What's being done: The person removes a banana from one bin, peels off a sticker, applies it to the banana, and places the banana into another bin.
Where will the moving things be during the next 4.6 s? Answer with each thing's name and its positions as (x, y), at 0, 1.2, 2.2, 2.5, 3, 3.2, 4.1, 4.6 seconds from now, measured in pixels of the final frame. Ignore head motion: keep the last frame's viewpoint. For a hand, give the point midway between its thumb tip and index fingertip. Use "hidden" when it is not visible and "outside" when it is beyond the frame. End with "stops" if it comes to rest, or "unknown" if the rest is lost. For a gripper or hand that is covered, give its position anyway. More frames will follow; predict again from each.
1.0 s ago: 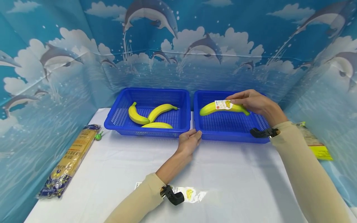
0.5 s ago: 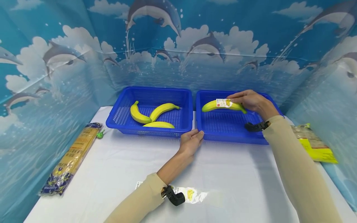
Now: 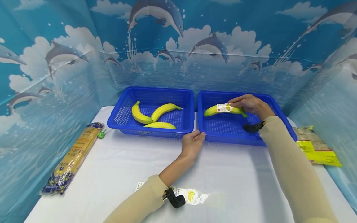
left hand: (209, 132) (211, 133) (210, 133) (208, 133) (208, 138) (207, 139) (180, 128) (164, 125)
right hand: (235, 104) (234, 109) (233, 103) (230, 103) (225, 106) (224, 110) (204, 116) (191, 114)

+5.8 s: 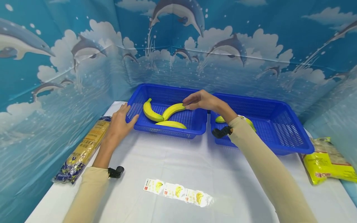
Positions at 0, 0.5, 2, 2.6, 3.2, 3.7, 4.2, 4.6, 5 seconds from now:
yellow banana: (175, 108) (175, 108) (174, 111) (171, 113) (168, 112) (169, 111) (169, 109) (167, 107) (168, 105)
right hand: (190, 105) (187, 101) (185, 106) (187, 112) (185, 111) (185, 109) (186, 108) stops

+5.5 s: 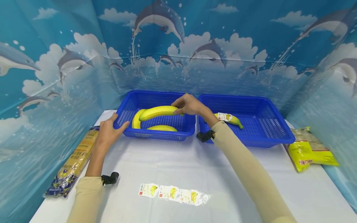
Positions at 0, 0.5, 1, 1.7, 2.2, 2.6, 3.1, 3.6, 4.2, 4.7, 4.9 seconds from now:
yellow banana: (160, 111) (166, 114) (171, 119) (181, 129) (187, 140) (191, 149) (193, 160) (195, 164) stops
right hand: (178, 110) (184, 114) (190, 120) (202, 131) (208, 142) (212, 151) (213, 162) (215, 166) (216, 170) stops

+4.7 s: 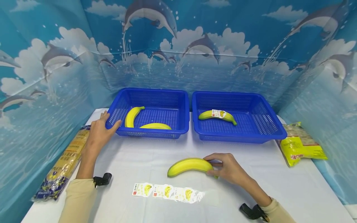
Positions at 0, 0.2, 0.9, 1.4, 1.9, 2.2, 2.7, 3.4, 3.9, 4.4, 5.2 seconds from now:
strip of banana stickers: (177, 194) (177, 194) (177, 194) (177, 194) (177, 194) (177, 194) (178, 194) (177, 194) (176, 196) (178, 195) (182, 187)
white banana sticker: (185, 195) (185, 195) (185, 195) (185, 195) (185, 195) (185, 195) (185, 194) (184, 194) (183, 196) (190, 194) (192, 185)
left hand: (120, 117) (121, 116) (152, 128) (179, 159) (189, 185) (188, 191) (183, 193) (180, 191) (178, 196) (185, 192) (189, 180)

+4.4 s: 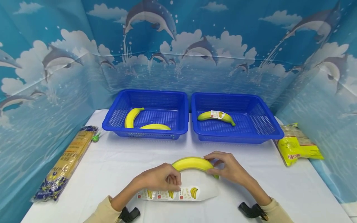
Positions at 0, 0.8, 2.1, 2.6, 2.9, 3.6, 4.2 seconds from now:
strip of banana stickers: (178, 195) (181, 186) (186, 184) (188, 186) stops
white banana sticker: (189, 193) (192, 185) (198, 184) (200, 185) stops
left hand: (184, 191) (188, 180) (193, 178) stops
right hand: (211, 166) (211, 165) (201, 176) (199, 181) (198, 182) (200, 184) (200, 185)

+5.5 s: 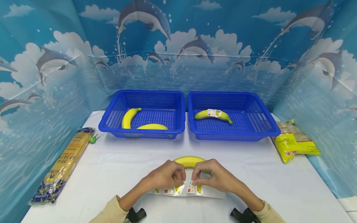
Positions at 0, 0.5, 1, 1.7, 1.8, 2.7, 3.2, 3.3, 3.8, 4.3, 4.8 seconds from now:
white banana sticker: (196, 188) (196, 188) (196, 186) (196, 186) (197, 186) (193, 172) (193, 166) (192, 165) (192, 162) stops
left hand: (188, 183) (189, 187) (191, 189) (193, 182) (193, 182) (189, 169) (189, 165) (189, 164) (188, 160) stops
right hand: (198, 183) (198, 182) (198, 179) (198, 178) (198, 179) (204, 168) (205, 163) (205, 162) (204, 159) stops

